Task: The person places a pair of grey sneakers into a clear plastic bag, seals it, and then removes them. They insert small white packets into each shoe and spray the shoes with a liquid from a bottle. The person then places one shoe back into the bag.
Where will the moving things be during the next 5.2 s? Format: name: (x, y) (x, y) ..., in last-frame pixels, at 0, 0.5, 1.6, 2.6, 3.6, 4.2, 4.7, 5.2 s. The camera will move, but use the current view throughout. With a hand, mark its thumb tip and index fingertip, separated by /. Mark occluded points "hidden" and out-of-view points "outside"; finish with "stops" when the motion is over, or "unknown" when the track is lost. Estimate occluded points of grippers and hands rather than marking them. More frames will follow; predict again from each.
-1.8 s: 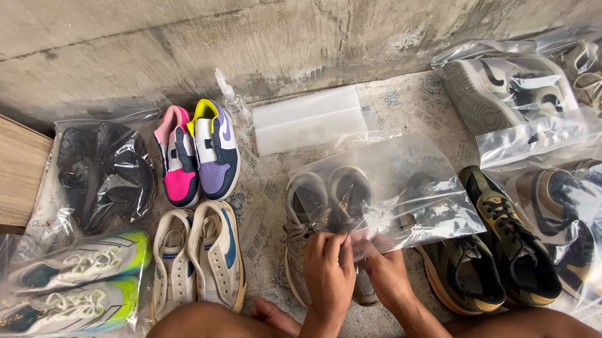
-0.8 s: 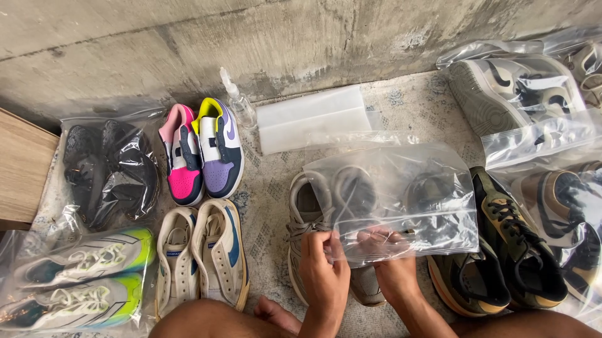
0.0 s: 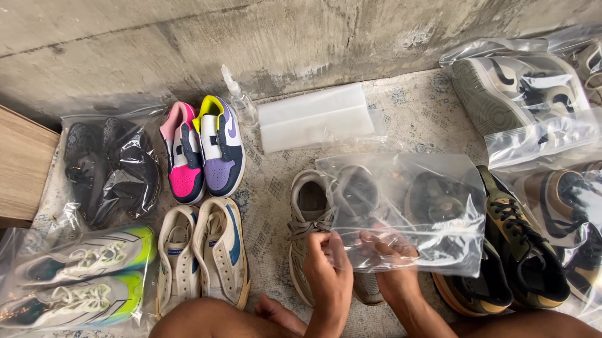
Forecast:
clear plastic zip bag: (403, 211) (371, 197) (345, 197) (348, 215) (366, 225) (364, 233) (354, 228) (356, 227)
left hand: (338, 238)/(335, 241) (306, 232)/(301, 231) (298, 226)/(290, 211) (306, 240)/(297, 236) (328, 294)/(329, 290) unknown
right hand: (373, 243)/(375, 226) (407, 225)/(406, 217) (416, 223)/(419, 206) (413, 242)/(434, 232) (309, 228)/(308, 186) (295, 220)/(302, 163) (294, 239)/(302, 167) (305, 231)/(301, 190)

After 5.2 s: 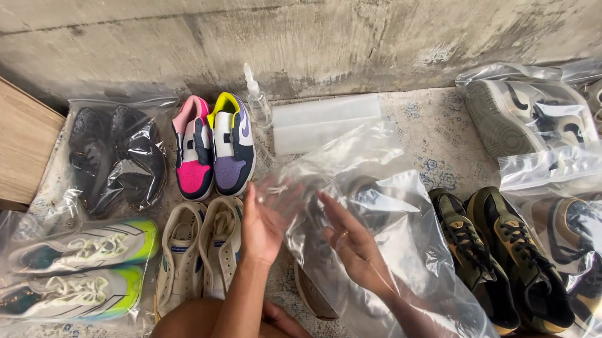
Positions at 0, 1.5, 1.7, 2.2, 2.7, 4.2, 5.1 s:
clear plastic zip bag: (376, 239) (360, 245) (361, 246) (363, 245) (366, 245) (371, 243) (352, 247)
left hand: (252, 186)/(274, 175) (254, 187)/(275, 173) (252, 187)/(272, 173) (255, 188)/(275, 174) (282, 190)/(293, 174) (294, 203)/(298, 188) (274, 191)/(287, 178)
right hand: (323, 240)/(322, 198) (324, 240)/(334, 204) (310, 278)/(302, 233) (355, 217)/(374, 182) (310, 239)/(302, 204) (326, 199)/(336, 169) (300, 284)/(294, 247)

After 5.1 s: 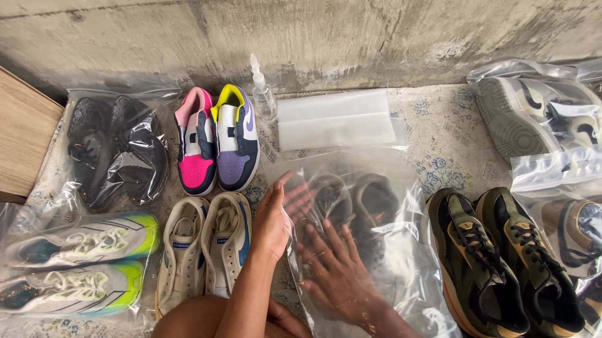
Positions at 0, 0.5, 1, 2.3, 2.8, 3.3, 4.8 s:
left hand: (278, 185)/(291, 173) (265, 182)/(274, 171) (282, 194)/(280, 185) (277, 187)/(291, 180) (269, 185)/(281, 177) (249, 187)/(261, 175) outside/(423, 272)
right hand: (304, 281)/(298, 244) (269, 299)/(256, 309) (296, 297)/(291, 304) (315, 316)/(300, 286) (270, 299)/(261, 309) unknown

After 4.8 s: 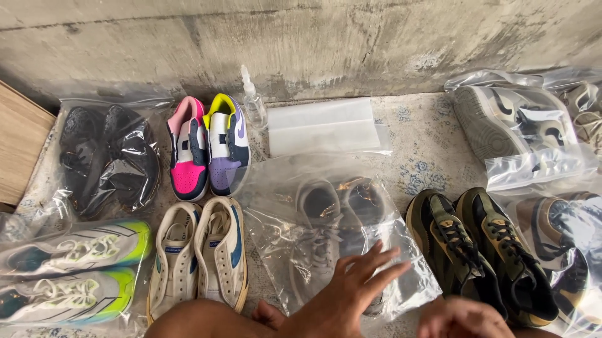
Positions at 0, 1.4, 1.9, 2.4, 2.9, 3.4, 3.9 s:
clear plastic zip bag: (334, 239) (334, 239) (334, 239) (340, 225) (261, 192) (245, 189) (238, 186)
grey sneaker: (367, 239) (367, 239) (367, 239) (367, 239) (367, 239) (359, 245) (366, 273)
left hand: (392, 329)/(405, 263) (411, 279)/(397, 238) (360, 265)/(348, 255) (354, 275)/(357, 247) (237, 211)/(237, 200) (221, 209)/(223, 198) (220, 211)/(221, 200)

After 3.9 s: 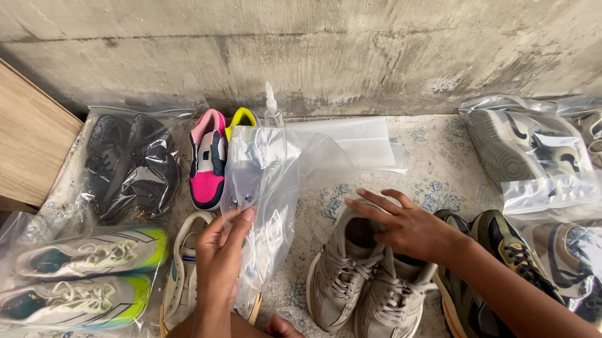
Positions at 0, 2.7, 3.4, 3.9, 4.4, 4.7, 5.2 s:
clear plastic zip bag: (268, 197) (338, 240) stops
grey sneaker: (343, 268) (392, 128) stops
grey sneaker: (395, 291) (395, 167) (396, 165) (379, 221) (347, 253) (346, 259) (345, 259)
right hand: (388, 244)/(382, 242) (442, 176)/(444, 155) (430, 192)/(440, 180) (410, 264)/(426, 255) (388, 286)/(396, 241) (393, 284)/(394, 235) (375, 292)/(389, 240)

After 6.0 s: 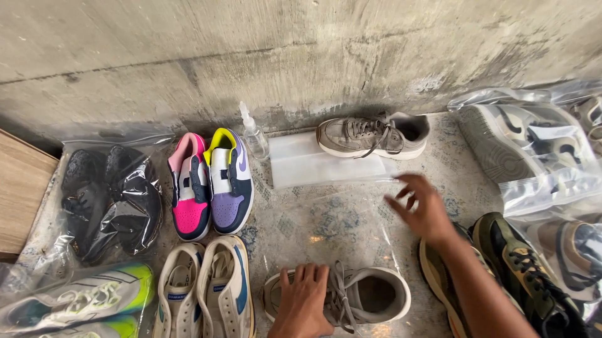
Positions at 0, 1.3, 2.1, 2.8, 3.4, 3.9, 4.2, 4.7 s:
grey sneaker: (373, 136) (332, 210) (320, 235) stops
grey sneaker: (337, 296) (341, 300) (343, 295) (343, 290) (346, 288) stops
left hand: (329, 330)/(326, 271) (339, 330)/(334, 275) (333, 307)/(333, 275) (332, 289)/(333, 273) (332, 280)/(331, 278) (332, 280)/(330, 285) (334, 279)/(332, 285) (338, 278)/(334, 283)
right hand: (389, 201)/(394, 179) (363, 218)/(367, 213) (359, 183)/(362, 186) (351, 172)/(349, 169) (332, 151)/(334, 135) (340, 137)/(337, 126) (340, 129)/(342, 128) (338, 132)/(347, 132)

